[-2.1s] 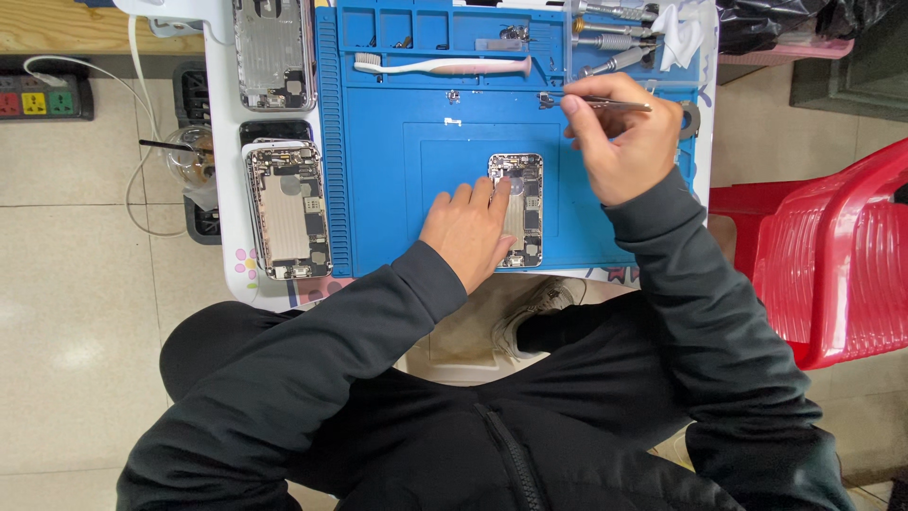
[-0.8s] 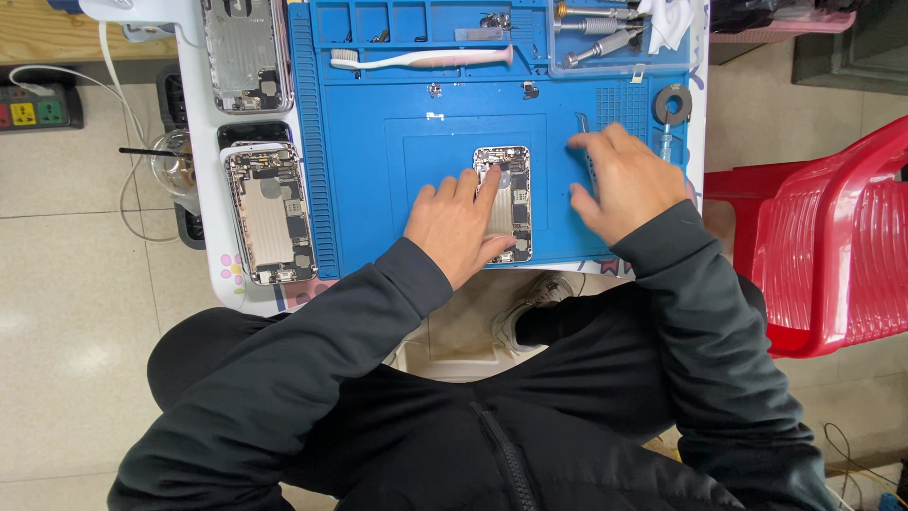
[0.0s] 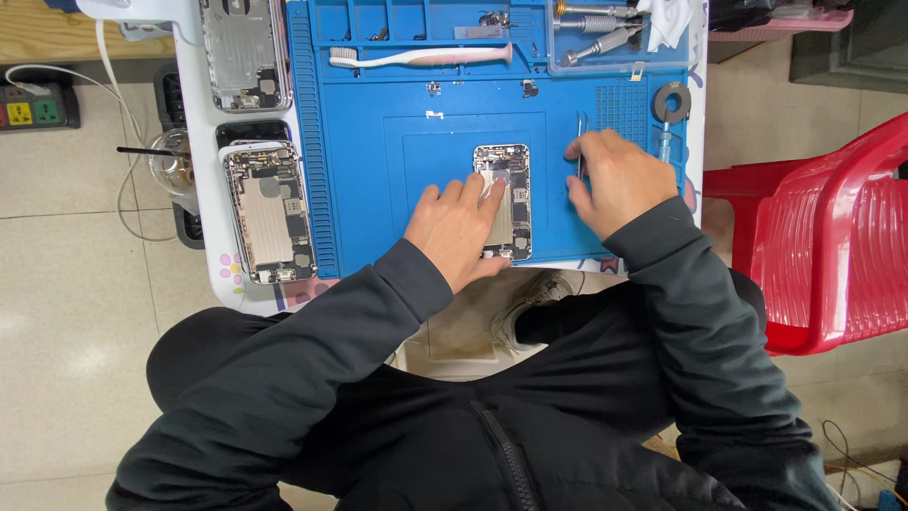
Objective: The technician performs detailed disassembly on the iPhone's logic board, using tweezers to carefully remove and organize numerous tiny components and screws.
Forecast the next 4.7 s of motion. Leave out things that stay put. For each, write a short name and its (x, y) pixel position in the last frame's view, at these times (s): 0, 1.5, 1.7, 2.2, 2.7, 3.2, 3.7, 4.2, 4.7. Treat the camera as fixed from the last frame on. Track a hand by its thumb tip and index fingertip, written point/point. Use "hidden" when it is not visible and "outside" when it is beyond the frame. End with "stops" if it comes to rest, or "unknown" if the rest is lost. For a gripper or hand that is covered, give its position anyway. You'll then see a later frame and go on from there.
blue precision screwdriver: (664, 145) (682, 144) (705, 122) (627, 130) (563, 145) (552, 160) stops
opened iPhone with white battery bay: (502, 202) (498, 185) stops
left hand: (504, 264)/(499, 185) (506, 242)/(473, 204) (505, 238)/(473, 201) (505, 242)/(507, 190) (502, 239)/(508, 192) (503, 238)/(511, 191) (500, 239)/(518, 194) stops
right hand: (574, 180)/(574, 156) (685, 152)/(696, 161) (704, 116)/(719, 117) (634, 107)/(637, 117) (563, 125)/(563, 122) (539, 153)/(552, 154) (536, 153)/(545, 157) (535, 155)/(546, 157) (535, 159)/(537, 153)

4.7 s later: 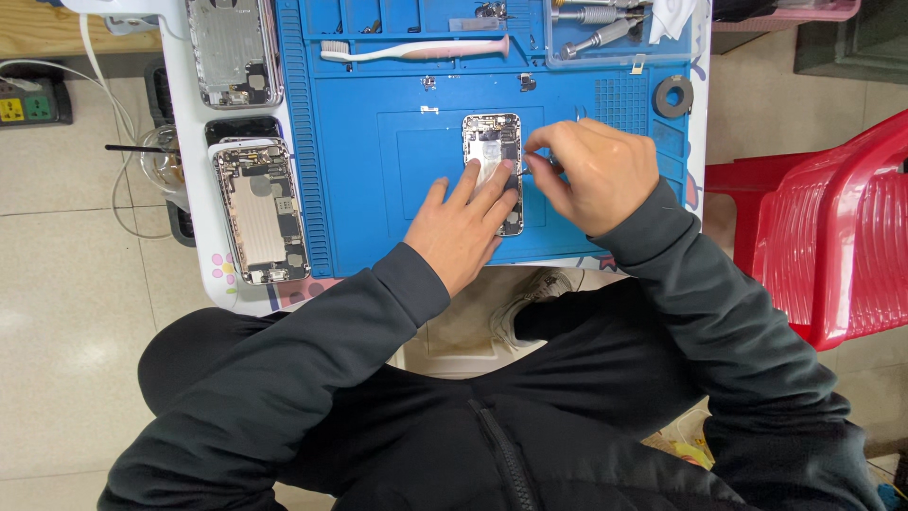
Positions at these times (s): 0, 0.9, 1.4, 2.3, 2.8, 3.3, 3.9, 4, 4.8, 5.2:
right hand: (532, 154)/(534, 148) (537, 153)/(531, 145) (533, 157)/(530, 146) (531, 156)/(523, 144) (533, 156)/(520, 145) (536, 154)/(522, 146) (544, 150)/(528, 141) (541, 149)/(527, 140) (543, 146)/(531, 138) (552, 147)/(532, 136)

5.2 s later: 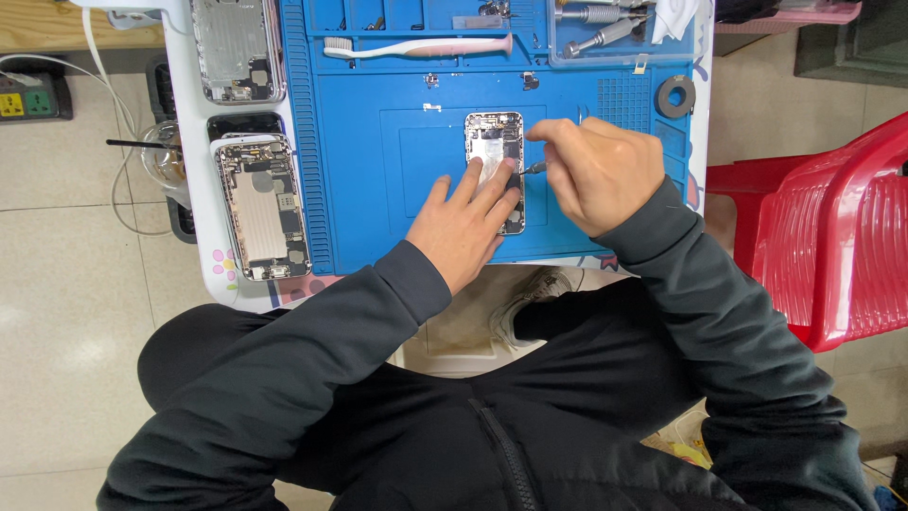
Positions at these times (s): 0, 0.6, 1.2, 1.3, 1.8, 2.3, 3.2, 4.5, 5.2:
blue precision screwdriver: (542, 166) (547, 162) (541, 168) (543, 167) (544, 165) (545, 166) (544, 166) (579, 146) (603, 121)
left hand: (498, 236)/(516, 193) (499, 236)/(516, 192) (498, 236)/(515, 193) (498, 236)/(516, 193) (498, 236)/(516, 193) (500, 236)/(516, 194) (499, 236)/(516, 192) (499, 237)/(515, 193) (539, 241)/(526, 174)
right hand: (555, 147)/(535, 135) (558, 155)/(542, 140) (554, 148)/(535, 135) (557, 150)/(537, 137) (555, 150)/(536, 138) (557, 150)/(540, 138) (556, 150)/(541, 140) (563, 147)/(570, 113) (586, 118)/(605, 85)

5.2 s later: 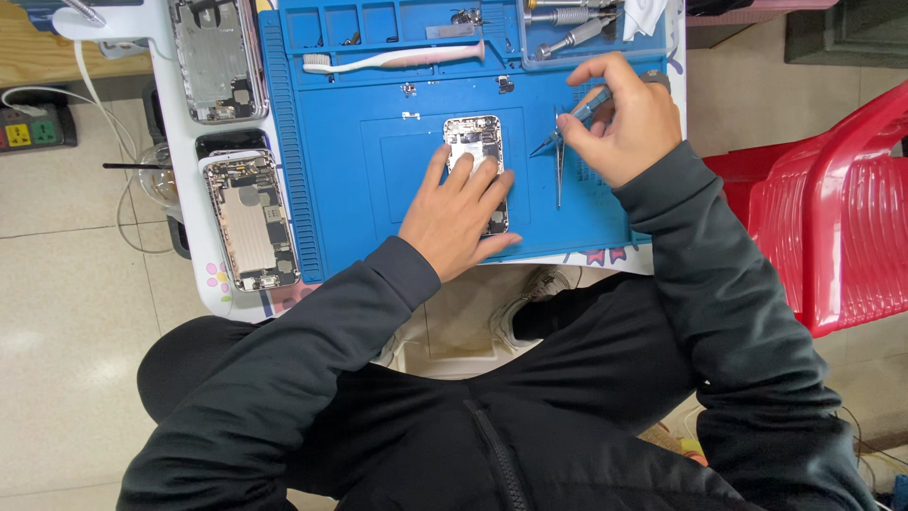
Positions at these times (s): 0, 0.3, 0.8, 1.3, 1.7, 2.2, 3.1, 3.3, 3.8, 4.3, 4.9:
blue precision screwdriver: (577, 118) (576, 117) (576, 114) (577, 116) (582, 114) (572, 122) (535, 169) (534, 169) (534, 169) (524, 177) (532, 178)
left hand: (522, 239)/(505, 173) (524, 229)/(505, 171) (530, 227)/(515, 162) (534, 224)/(528, 153) (533, 225)/(524, 151) (506, 250)/(510, 178) (485, 250)/(491, 193) stops
right hand: (561, 116)/(577, 82) (558, 117)/(570, 83) (559, 115)/(572, 81) (556, 118)/(570, 88) (563, 111)/(579, 82) (547, 124)/(568, 88) (518, 168)/(513, 150) (513, 168)/(510, 151) (514, 167)/(510, 152) (510, 172)/(510, 170) (516, 169)/(504, 152)

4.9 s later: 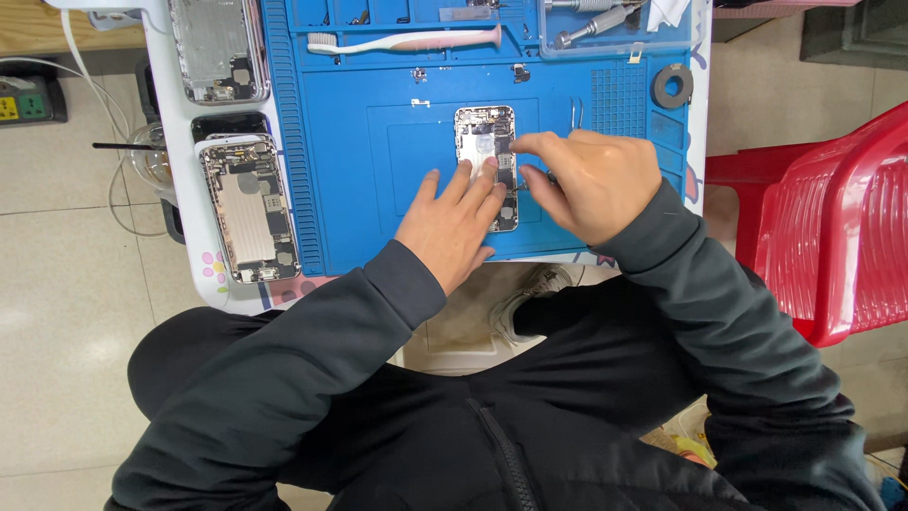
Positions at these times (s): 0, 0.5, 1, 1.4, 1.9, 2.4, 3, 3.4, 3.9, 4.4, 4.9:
blue precision screwdriver: (548, 175) (546, 178) (545, 179) (545, 179) (546, 180) (546, 178) (546, 175) (547, 178) (545, 177) (550, 173) (589, 143)
right hand: (531, 165)/(519, 146) (530, 168)/(516, 156) (529, 167)/(516, 153) (529, 169)/(514, 154) (527, 168)/(517, 159) (526, 169)/(518, 158) (528, 166)/(521, 158) (530, 167)/(523, 161) (524, 172)/(524, 160) (528, 176)/(526, 159) (565, 149)/(575, 122)

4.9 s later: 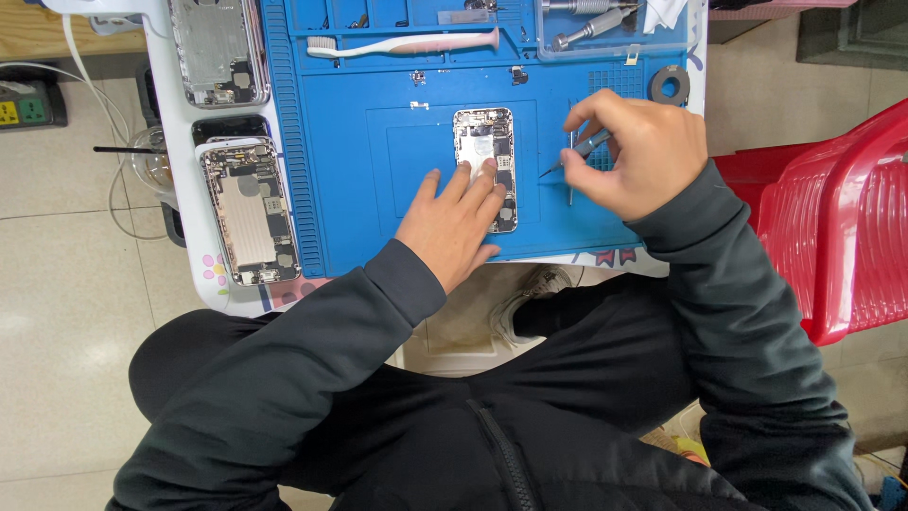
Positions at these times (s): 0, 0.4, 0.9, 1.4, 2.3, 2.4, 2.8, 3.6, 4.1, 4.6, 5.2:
curved metal tweezers: (572, 153) (572, 153) (572, 153) (572, 153) (572, 153) (572, 153) (572, 153) (571, 151) (589, 133) (560, 200) (538, 206)
blue precision screwdriver: (586, 145) (588, 143) (586, 146) (585, 145) (676, 123) (668, 129) (664, 147) hidden hidden (653, 149) (653, 149)
left hand: (498, 248)/(500, 183) (506, 244)/(506, 182) (528, 231)/(516, 168) (543, 239)/(539, 172) (539, 242)/(543, 168) (537, 243)/(541, 169) (510, 237)/(520, 156) (487, 248)/(494, 174) stops
right hand: (562, 152)/(572, 124) (561, 147)/(576, 122) (558, 145)/(575, 127) (557, 147)/(573, 128) (669, 101)/(698, 90) (662, 109)/(685, 97) (657, 130)/(676, 121) (557, 132)/(590, 141) (589, 134)/(591, 128) (542, 196)/(548, 188) (535, 207)/(541, 199)

